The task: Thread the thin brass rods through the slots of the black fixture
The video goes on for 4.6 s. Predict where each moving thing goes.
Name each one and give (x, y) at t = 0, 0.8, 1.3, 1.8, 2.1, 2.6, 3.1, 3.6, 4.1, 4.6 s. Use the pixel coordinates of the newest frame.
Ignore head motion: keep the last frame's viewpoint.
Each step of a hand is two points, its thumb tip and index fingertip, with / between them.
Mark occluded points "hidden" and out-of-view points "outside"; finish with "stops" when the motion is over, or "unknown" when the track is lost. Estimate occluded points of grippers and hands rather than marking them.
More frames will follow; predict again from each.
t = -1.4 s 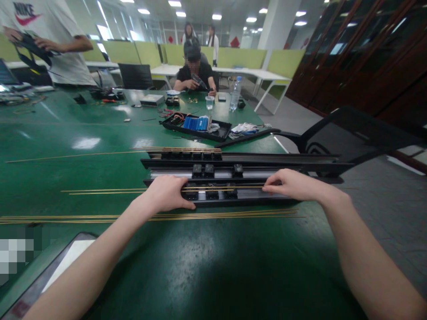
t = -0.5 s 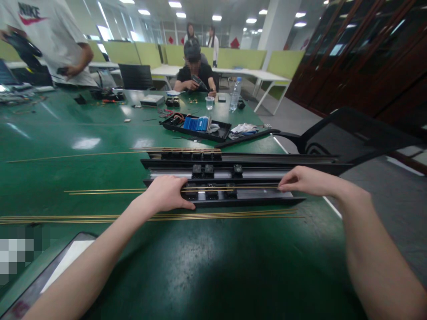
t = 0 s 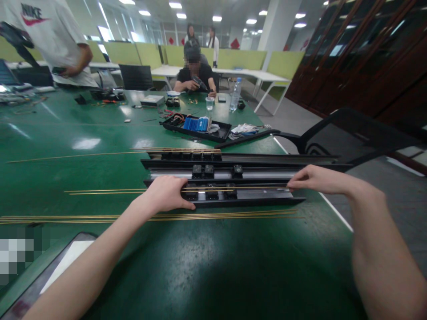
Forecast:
right hand: (288, 184)/(290, 192) (261, 177)/(256, 177) (241, 188)/(240, 191) (240, 189)/(238, 191) (239, 189)/(238, 192) (240, 188)/(239, 192) (249, 189)/(247, 192) (261, 190)/(259, 193) (277, 190)/(277, 191) (287, 190)/(285, 190)

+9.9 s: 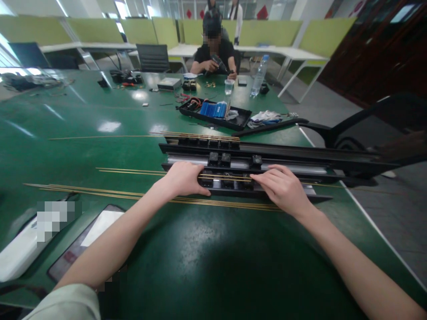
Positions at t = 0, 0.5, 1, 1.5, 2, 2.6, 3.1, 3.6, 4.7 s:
right hand: (261, 181)/(249, 177) (265, 181)/(256, 178) (274, 181)/(272, 182) (297, 185)/(290, 185) (325, 186)/(319, 187) (353, 190)/(351, 190) (370, 191)/(368, 190) unknown

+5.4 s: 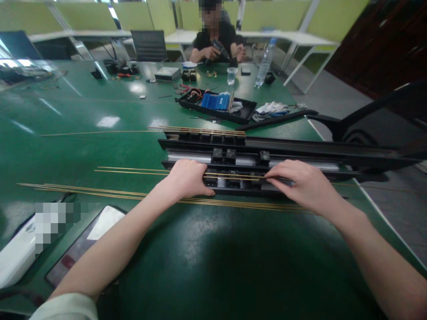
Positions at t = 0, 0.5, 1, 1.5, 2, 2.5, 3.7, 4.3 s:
right hand: (272, 178)/(267, 179) (269, 180)/(264, 179) (268, 181)/(263, 179) (268, 180)/(263, 180) (269, 180)/(263, 179) (269, 180)/(265, 180) (308, 182)/(304, 183) (329, 186)/(326, 187)

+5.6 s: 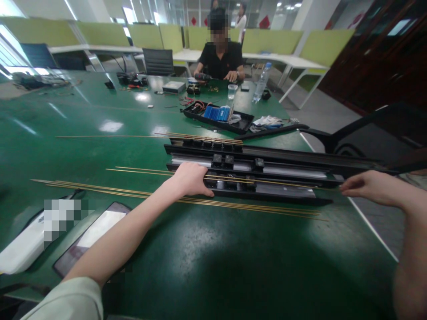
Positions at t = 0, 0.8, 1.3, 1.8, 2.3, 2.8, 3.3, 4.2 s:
right hand: (343, 192)/(341, 192) (274, 174)/(270, 170) (263, 182)/(258, 182) (261, 182)/(257, 182) (261, 182)/(257, 182) (261, 181)/(256, 183) (260, 182)/(256, 183) (265, 183)/(262, 183)

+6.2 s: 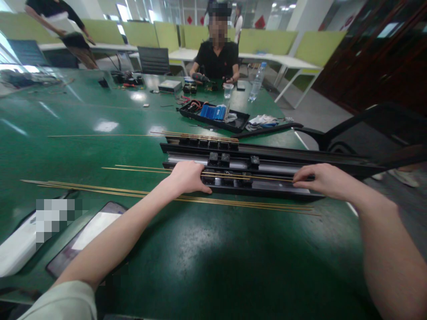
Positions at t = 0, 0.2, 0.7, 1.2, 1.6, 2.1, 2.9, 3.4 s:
right hand: (295, 183)/(295, 184) (297, 184)/(297, 185) (305, 185)/(305, 186) (317, 185)/(315, 186) (324, 185)/(323, 186) (334, 188)/(333, 188) (301, 164)/(295, 157) (256, 178)/(253, 178)

